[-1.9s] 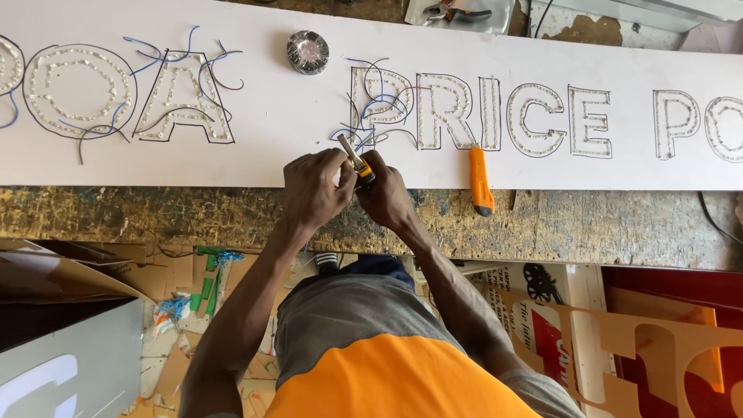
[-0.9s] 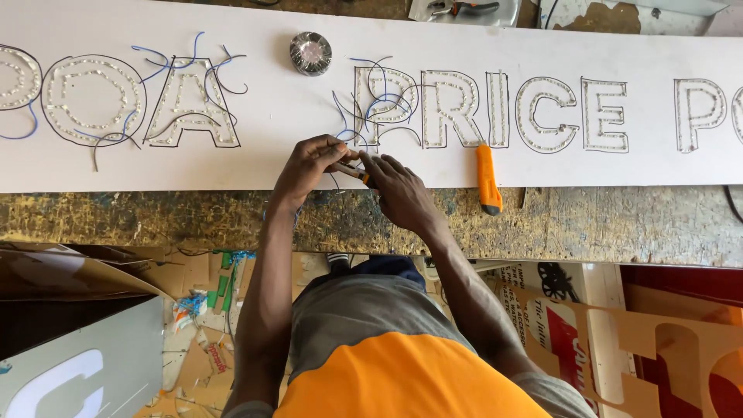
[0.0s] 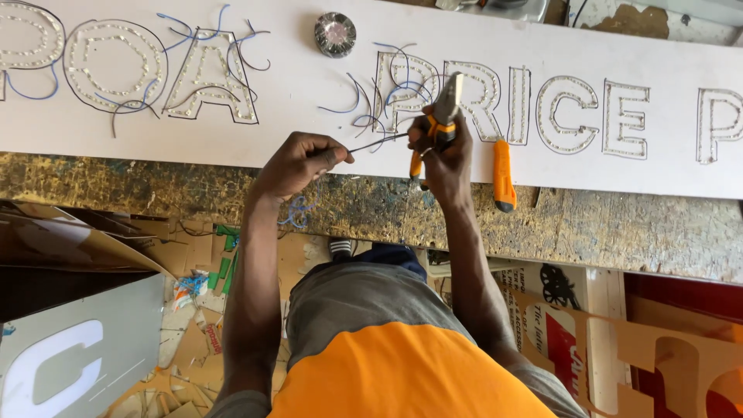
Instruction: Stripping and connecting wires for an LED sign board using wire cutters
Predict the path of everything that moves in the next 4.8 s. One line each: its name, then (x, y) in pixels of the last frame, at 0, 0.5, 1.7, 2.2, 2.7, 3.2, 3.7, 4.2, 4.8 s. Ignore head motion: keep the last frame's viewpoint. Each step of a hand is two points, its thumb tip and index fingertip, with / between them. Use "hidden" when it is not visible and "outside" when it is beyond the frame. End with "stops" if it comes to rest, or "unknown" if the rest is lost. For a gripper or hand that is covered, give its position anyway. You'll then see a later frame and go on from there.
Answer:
orange and black pliers: (439, 121) (445, 121) (371, 158) (372, 157) (376, 163) (367, 166) (368, 165) (370, 162) (380, 130)
long blue and black wire pair: (369, 145) (355, 147) (354, 145) (356, 148) (363, 153) (353, 157) (355, 155) (343, 202) (333, 178)
left hand: (346, 152)/(350, 162) (335, 160)/(350, 160) (361, 149)/(357, 108) (355, 150)/(362, 159) (363, 157)/(365, 167) (351, 156)/(353, 169) (353, 162)/(356, 172) (358, 159)/(354, 167) (342, 127)/(347, 132)
right hand: (417, 133)/(424, 112) (420, 124)/(435, 104) (356, 164)/(358, 158) (357, 162)/(361, 153) (378, 188)/(367, 150) (362, 188)/(352, 167) (358, 174)/(349, 146) (367, 156)/(358, 133) (396, 149)/(378, 104)

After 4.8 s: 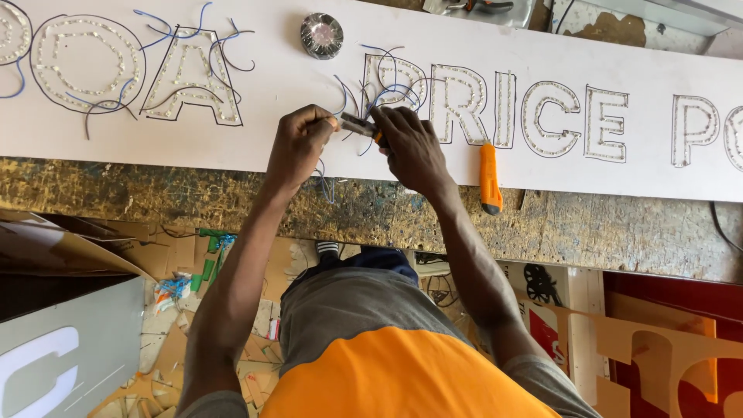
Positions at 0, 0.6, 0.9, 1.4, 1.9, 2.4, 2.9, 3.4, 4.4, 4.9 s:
orange and black pliers: (371, 131) (377, 154) (375, 151) (399, 156) (390, 132) (475, 117) (461, 125) (463, 124) (417, 139) (370, 153)
long blue and black wire pair: (324, 180) (341, 187) (353, 172) (342, 147) (345, 178) (365, 136) (404, 155) (378, 135) (318, 126) (356, 131)
left hand: (333, 129)/(338, 134) (357, 132)/(363, 134) (369, 106)/(373, 116) (338, 103)/(340, 102) (357, 143)/(358, 152) (308, 161)/(316, 170) (301, 127)/(302, 95) (347, 144)/(360, 150) (318, 139)/(328, 135) (357, 145)/(354, 109)
right hand: (387, 151)/(369, 106) (402, 171)/(370, 130) (397, 172)/(379, 124) (404, 180)/(404, 137) (358, 145)/(363, 128) (450, 107)/(466, 97) (436, 120)/(452, 107) (428, 124)/(448, 111) (396, 140)/(401, 127) (364, 177)/(358, 149)

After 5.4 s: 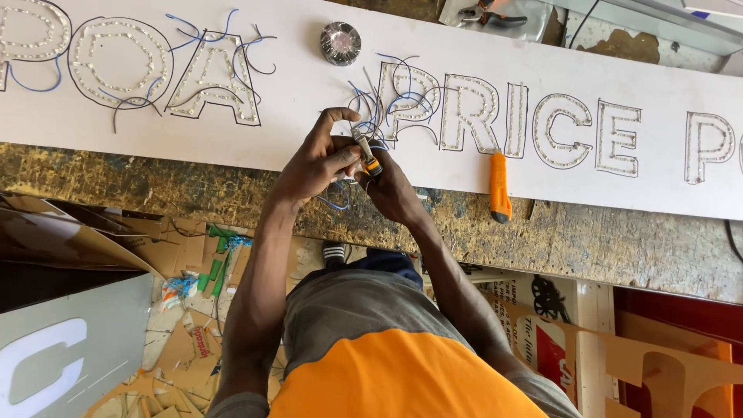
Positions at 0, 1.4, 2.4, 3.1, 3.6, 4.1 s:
orange and black pliers: (369, 161) (379, 164) (386, 137) (416, 159) (396, 145) (401, 154)
long blue and black wire pair: (352, 163) (360, 165) (362, 165) (344, 149) (356, 154) (358, 162)
left hand: (362, 147)/(361, 117) (372, 155)/(373, 160) (378, 142)/(379, 144) (342, 113)/(345, 117) (357, 151)/(358, 162) (351, 167)/(354, 177)
right hand: (351, 178)/(356, 158) (364, 169)/(365, 144) (410, 167)/(375, 122) (408, 168)/(410, 143) (357, 151)/(365, 140) (367, 157)/(372, 146)

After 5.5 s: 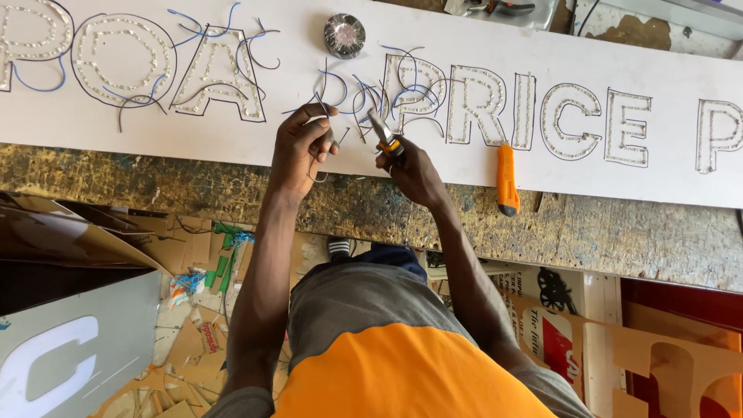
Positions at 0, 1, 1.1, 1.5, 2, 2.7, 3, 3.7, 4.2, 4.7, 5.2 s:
orange and black pliers: (389, 142) (358, 151) (359, 151) (367, 145) (374, 136) (402, 138) (421, 143) (426, 134) (405, 128) (447, 149) (502, 179)
long blue and black wire pair: (322, 145) (342, 140) (346, 142) (349, 140) (362, 135) (392, 145) (413, 144) (417, 119) hidden hidden hidden
left hand: (326, 123)/(334, 112) (339, 153)/(347, 108) (340, 153)/(349, 108) (344, 143)/(345, 113) (363, 133)/(360, 140) (397, 132)/(401, 138) (418, 130)/(424, 134) (413, 118)/(418, 128) (368, 82)/(365, 62) (405, 121)/(410, 118) (465, 182)/(466, 185)
right hand: (390, 170)/(379, 148) (359, 179)/(354, 142) (359, 174)/(351, 141) (354, 158)/(357, 149) (371, 157)/(369, 140) (396, 151)/(406, 116) (414, 153)/(426, 121) (416, 147)/(423, 126) (426, 149)/(407, 94) (439, 160)/(447, 126) (497, 196)/(505, 182)

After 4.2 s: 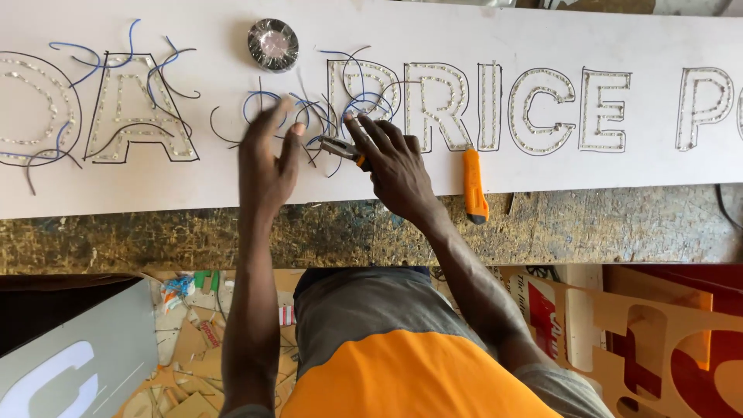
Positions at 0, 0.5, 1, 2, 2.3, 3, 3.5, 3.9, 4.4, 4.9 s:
orange and black pliers: (354, 154) (401, 177) (467, 190) (499, 150) (504, 130) (470, 154) (455, 162) (438, 134) (426, 141) (446, 167)
orange utility knife: (474, 186) (474, 186) (474, 186) (439, 135) (452, 106) (489, 3) stops
short blue wire: (347, 55) (347, 55) (347, 55) (347, 55) (347, 55) (347, 55) (352, 39) (419, 151) (392, 154) (396, 145)
left hand: (296, 124)/(292, 98) (344, 166)/(351, 158) (421, 216)/(424, 213) (456, 127)/(462, 137) (470, 118)/(460, 108) (375, 153)/(375, 150) (361, 68)/(352, 44) (400, 142)/(404, 137) (413, 175)/(416, 170) (358, 131)/(396, 110)
right hand: (381, 171)/(349, 121) (394, 188)/(398, 154) (463, 208)/(471, 193) (482, 149)/(476, 140) (487, 123)/(483, 114) (439, 149)/(453, 133) (423, 154)/(439, 146) (450, 139)/(426, 120) (402, 131)/(417, 120) (400, 169)/(422, 157)

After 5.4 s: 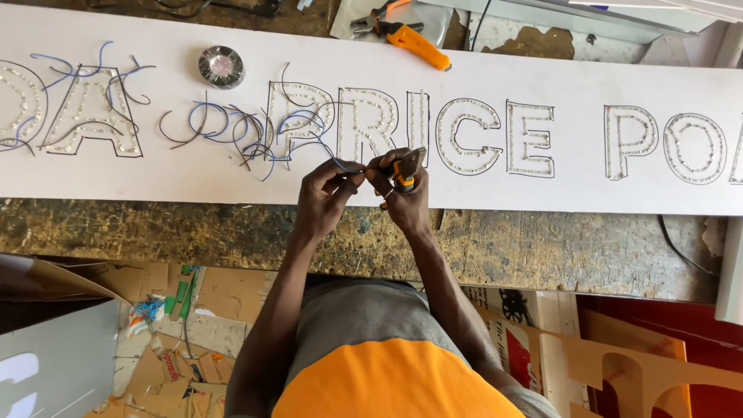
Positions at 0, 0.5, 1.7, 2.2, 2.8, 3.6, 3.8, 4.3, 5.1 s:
orange and black pliers: (405, 173) (412, 182) (390, 182) (393, 185) (375, 173) (346, 167) (349, 166) (385, 160) (381, 167)
short blue wire: (340, 164) (356, 159) (364, 157) (367, 134) (357, 136) (308, 113) (308, 105) (284, 92) (330, 108)
left hand: (364, 178)/(363, 168) (374, 173)/(375, 175) (377, 193)/(386, 186) (357, 185)/(364, 174) (348, 200)/(358, 185) (314, 135)/(327, 142) (317, 128)/(329, 137) (278, 100)/(291, 112) (328, 125)/(338, 118)
right hand: (365, 174)/(383, 166) (383, 177)/(390, 178) (364, 168)/(376, 148) (377, 191)/(375, 178) (350, 185)/(359, 173) (328, 181)/(330, 164) (331, 175)/(340, 154) (372, 151)/(388, 142) (357, 170)/(363, 152)

